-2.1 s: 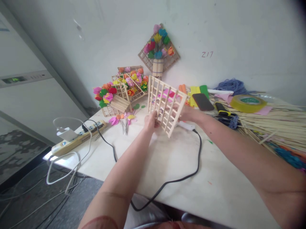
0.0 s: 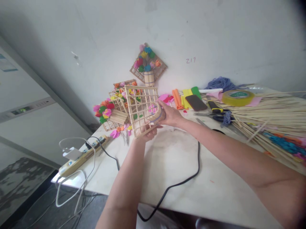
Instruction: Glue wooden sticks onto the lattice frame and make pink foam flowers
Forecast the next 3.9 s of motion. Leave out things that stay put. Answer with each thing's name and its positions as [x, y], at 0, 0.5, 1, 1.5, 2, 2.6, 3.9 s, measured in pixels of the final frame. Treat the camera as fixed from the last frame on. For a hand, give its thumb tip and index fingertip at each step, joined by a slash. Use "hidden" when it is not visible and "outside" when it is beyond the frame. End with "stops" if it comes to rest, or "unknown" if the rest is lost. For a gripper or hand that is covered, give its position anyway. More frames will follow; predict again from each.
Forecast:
wooden lattice frame with small stick basket: [143, 111] [149, 103] [158, 97] [160, 97] [156, 96] [152, 106] [150, 106]
left hand: [151, 120]/[162, 126] [146, 117]/[152, 119] [136, 115]/[149, 113] [151, 116]/[150, 112] [142, 113]/[147, 112] [134, 112]/[138, 112] [130, 115]/[133, 114]
right hand: [157, 124]/[156, 100] [156, 116]/[160, 95] [162, 110]/[171, 91] [163, 109]/[172, 92] [159, 113]/[171, 94] [166, 115]/[167, 109] [212, 131]/[204, 124]

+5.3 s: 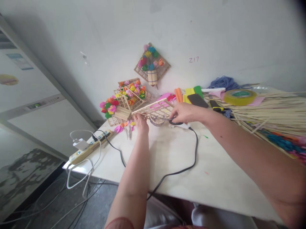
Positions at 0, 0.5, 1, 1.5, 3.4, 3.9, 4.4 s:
black-handled scissors: [166, 119] [164, 121] [167, 120] [167, 121] [162, 119] [189, 112] [196, 118]
right hand: [173, 123]/[170, 122] [168, 125]/[167, 125] [172, 123]/[168, 119] [171, 123]/[170, 119] [164, 123]/[166, 123] [192, 113]/[188, 113] [197, 120]/[197, 120]

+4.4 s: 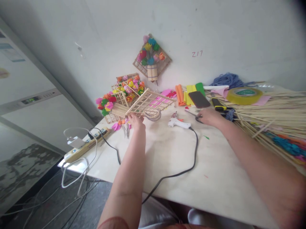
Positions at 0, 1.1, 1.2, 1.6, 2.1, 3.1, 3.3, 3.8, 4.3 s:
wooden lattice frame with small stick basket: [150, 106] [154, 107] [155, 107] [158, 106] [158, 97] [152, 99] stops
left hand: [131, 112]/[134, 111] [131, 106]/[133, 103] [130, 105]/[132, 102] [132, 100]/[132, 95] [135, 100]/[139, 100] [133, 107]/[138, 111] [133, 109]/[138, 112] stops
right hand: [198, 119]/[197, 119] [185, 111]/[184, 104] [180, 113]/[179, 102] [179, 112]/[178, 110] [174, 102]/[174, 106] [168, 99]/[168, 98] [169, 98]/[169, 98] [169, 100]/[169, 103] [168, 100]/[167, 105]

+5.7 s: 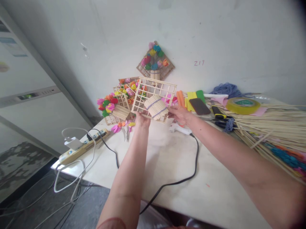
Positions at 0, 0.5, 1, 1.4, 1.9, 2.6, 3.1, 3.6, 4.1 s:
wooden lattice frame with small stick basket: [154, 101] [150, 102] [151, 104] [152, 104] [152, 105] [154, 112] [150, 107] [148, 104] [153, 99]
left hand: [135, 112]/[141, 114] [132, 114]/[138, 116] [133, 114]/[139, 117] [134, 114]/[139, 117] [135, 114]/[140, 117] [135, 116]/[140, 119] [134, 114]/[138, 114] [136, 115]/[138, 113] [146, 112]/[146, 112]

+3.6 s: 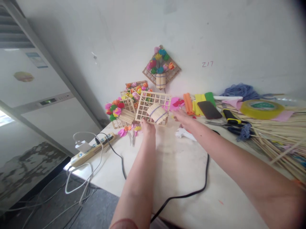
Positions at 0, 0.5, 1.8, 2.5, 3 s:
wooden lattice frame with small stick basket: [153, 107] [159, 103] stops
left hand: [142, 119]/[144, 117] [152, 116]/[152, 116] [142, 126]/[143, 127] [140, 129]/[141, 128] [140, 133]/[139, 131]
right hand: [172, 110]/[171, 111] [170, 104]/[171, 104] [166, 104]/[167, 105] stops

